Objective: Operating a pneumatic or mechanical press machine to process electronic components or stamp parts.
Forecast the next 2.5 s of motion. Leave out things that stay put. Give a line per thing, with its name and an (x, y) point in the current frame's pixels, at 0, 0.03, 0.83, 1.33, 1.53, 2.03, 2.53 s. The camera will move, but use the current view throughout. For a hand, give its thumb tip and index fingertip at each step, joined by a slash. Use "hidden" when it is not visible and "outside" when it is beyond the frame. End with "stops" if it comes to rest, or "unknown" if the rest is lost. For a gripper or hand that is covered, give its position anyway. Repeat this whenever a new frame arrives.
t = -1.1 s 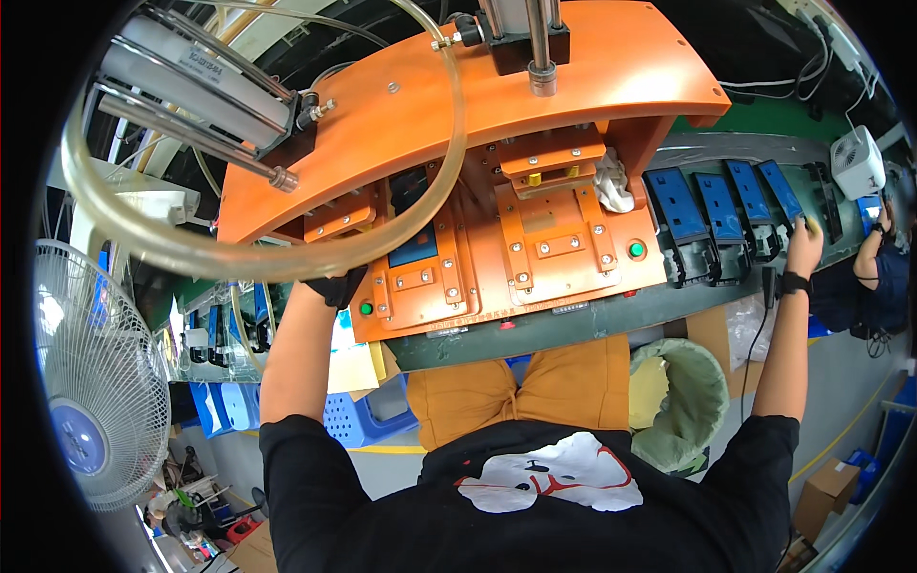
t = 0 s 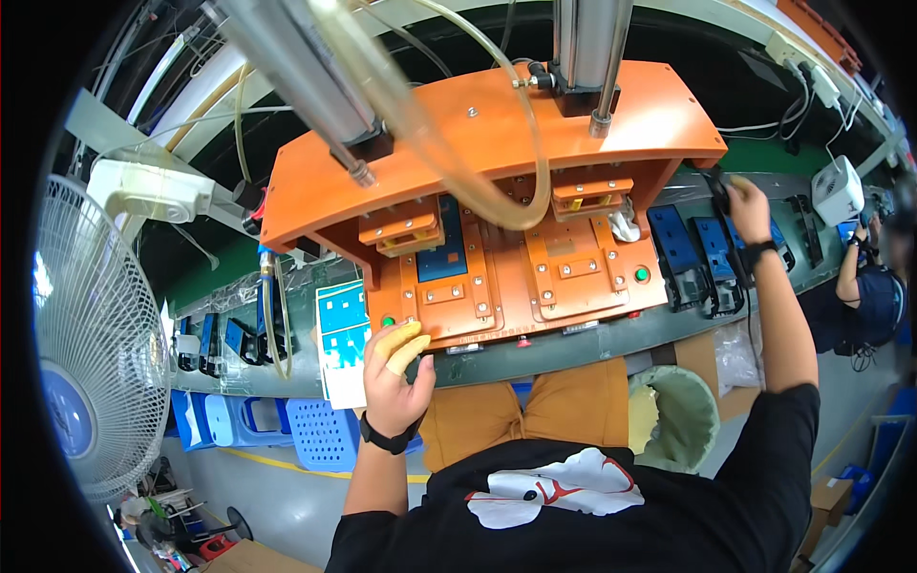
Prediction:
black plastic housing frame: (718, 188) (717, 183) (493, 349) (436, 284) stops
left hand: (428, 359)/(425, 339) (431, 360)/(428, 341) (504, 460)/(494, 403) (428, 321)/(426, 271) (436, 325)/(440, 270) (406, 350)/(386, 311) (391, 356)/(364, 327)
right hand: (724, 184)/(723, 178) (739, 200)/(738, 196) (496, 417)/(477, 404) (483, 345)/(470, 343) (527, 359)/(516, 354) (526, 383)/(520, 375) (433, 407)/(423, 388)

